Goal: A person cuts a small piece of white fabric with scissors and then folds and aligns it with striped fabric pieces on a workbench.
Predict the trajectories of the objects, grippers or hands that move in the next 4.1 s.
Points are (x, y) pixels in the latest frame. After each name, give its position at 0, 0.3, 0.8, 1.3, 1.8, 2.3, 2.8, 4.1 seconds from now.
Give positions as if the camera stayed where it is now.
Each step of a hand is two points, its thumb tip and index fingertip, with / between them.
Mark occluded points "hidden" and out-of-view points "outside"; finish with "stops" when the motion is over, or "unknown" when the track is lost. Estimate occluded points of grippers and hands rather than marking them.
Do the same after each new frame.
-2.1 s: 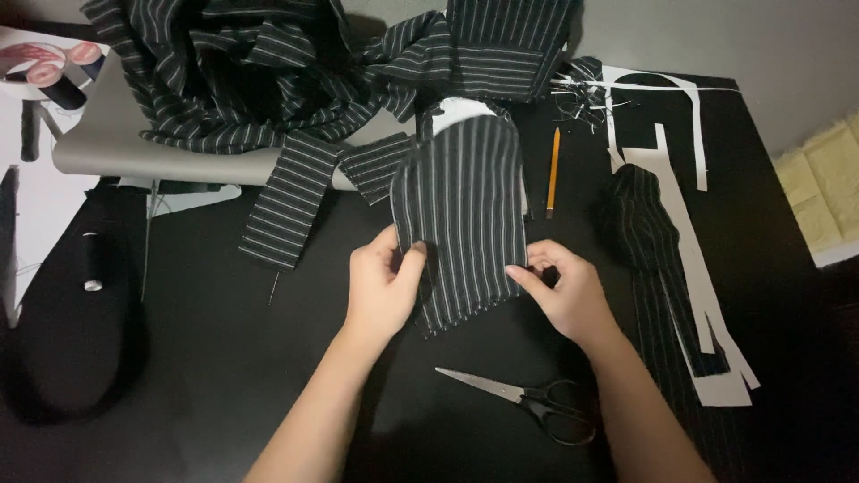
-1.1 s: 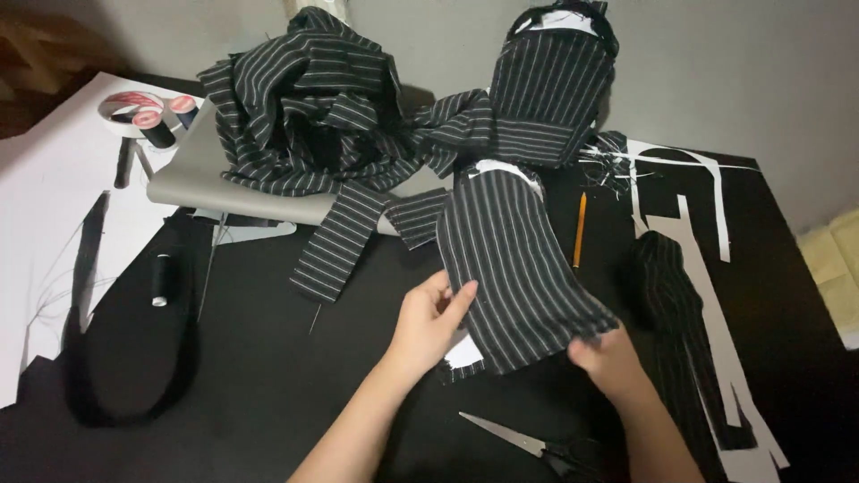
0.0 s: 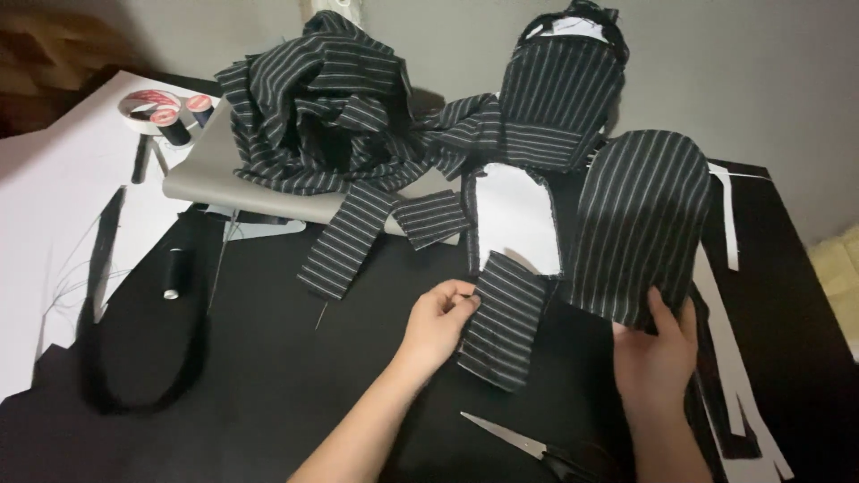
large rounded pinstriped fabric panel: (640, 228) (635, 226) (591, 237) (557, 254) (554, 263) (499, 244) (529, 228) (505, 228)
small white-backed pinstriped rectangle: (503, 322) (519, 247) (519, 247) hidden hidden hidden hidden hidden
long white-backed pinstriped strip: (346, 241) (346, 241) (346, 241) (364, 208) (483, 243) (540, 310) (544, 304) (532, 300)
left hand: (477, 296)/(480, 299) (459, 286)/(462, 263) (334, 248)/(295, 226) (334, 232)/(326, 224) (435, 259)/(433, 239) (500, 297)/(503, 286) (470, 267)/(476, 262) (486, 298)/(466, 244)
right hand: (651, 294)/(666, 264) (650, 293)/(667, 266) (630, 296)/(638, 271) (598, 293)/(608, 276) (584, 305)/(584, 274) (592, 302)/(561, 290) (582, 323)/(580, 301) (582, 296)/(587, 282)

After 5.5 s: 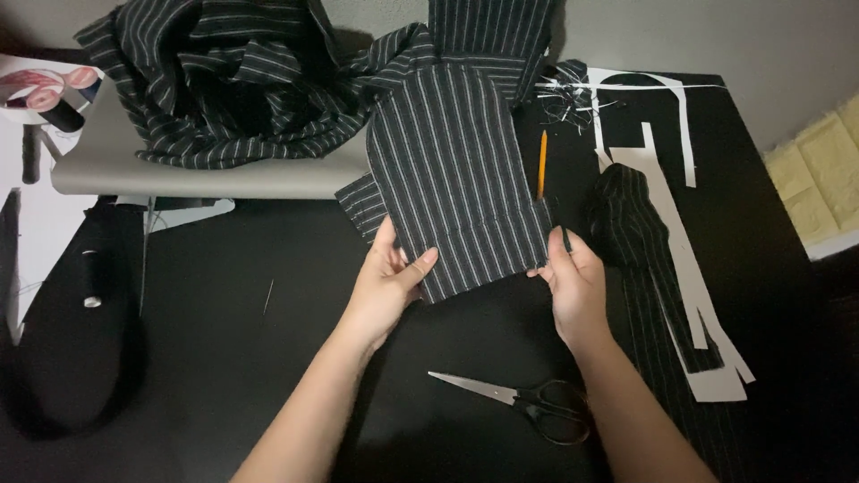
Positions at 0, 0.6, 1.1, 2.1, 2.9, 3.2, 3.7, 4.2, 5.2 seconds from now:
large rounded pinstriped fabric panel: (450, 177) (448, 179) (447, 180) (452, 185) (436, 174) (356, 161) (304, 158) (315, 170) (315, 163)
long white-backed pinstriped strip: (485, 252) (482, 250) (481, 250) (489, 253) (469, 247) (452, 267) (436, 305) stops
left hand: (434, 251)/(408, 197) (431, 250)/(407, 199) (431, 249)/(407, 197) (438, 257)/(418, 210) (423, 240)/(396, 201) (332, 212)/(321, 240) (286, 214)/(278, 191) (297, 215)/(294, 197) (303, 218)/(304, 207)
right hand: (548, 232)/(533, 246) (531, 237)/(534, 237) (529, 234)/(536, 232) (531, 236)/(558, 216) (520, 249)/(523, 235) (504, 266)/(508, 267) (517, 254)/(513, 257) (521, 258)/(513, 238) (509, 267)/(507, 241)

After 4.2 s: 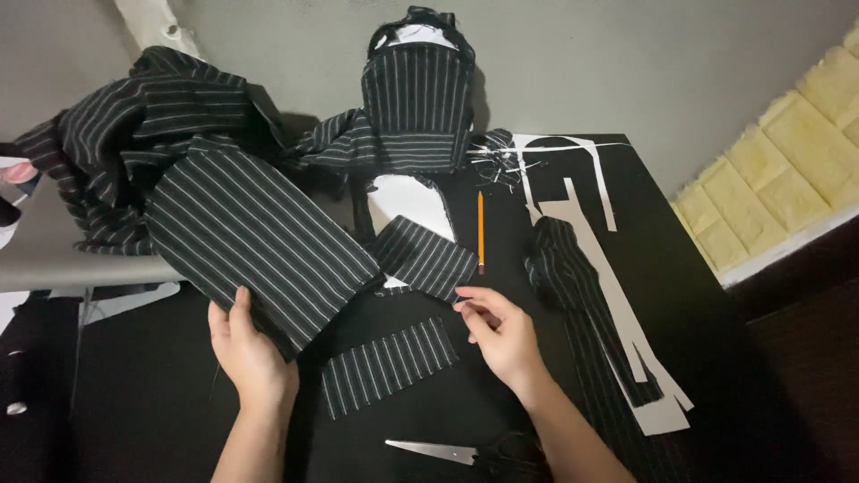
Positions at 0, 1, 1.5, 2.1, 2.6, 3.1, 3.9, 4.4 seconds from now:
large rounded pinstriped fabric panel: (258, 248) (258, 242) (257, 243) (277, 248) (255, 235) (272, 232) (382, 311) (321, 239)
long white-backed pinstriped strip: (389, 368) (389, 368) (389, 368) (389, 368) (389, 368) (389, 366) (458, 350) (390, 352)
left hand: (240, 293)/(238, 275) (247, 296)/(248, 284) (246, 300)/(251, 297) (273, 294)/(250, 271) (253, 301)/(220, 281) (269, 287)/(234, 264) (336, 325)/(344, 289) (287, 281)/(288, 261)
right hand: (465, 312)/(456, 292) (455, 322)/(451, 296) (447, 332)/(442, 295) (450, 326)/(445, 304) (442, 332)/(436, 316) (433, 359)/(449, 331) (430, 376)/(447, 335) (436, 343)/(442, 313)

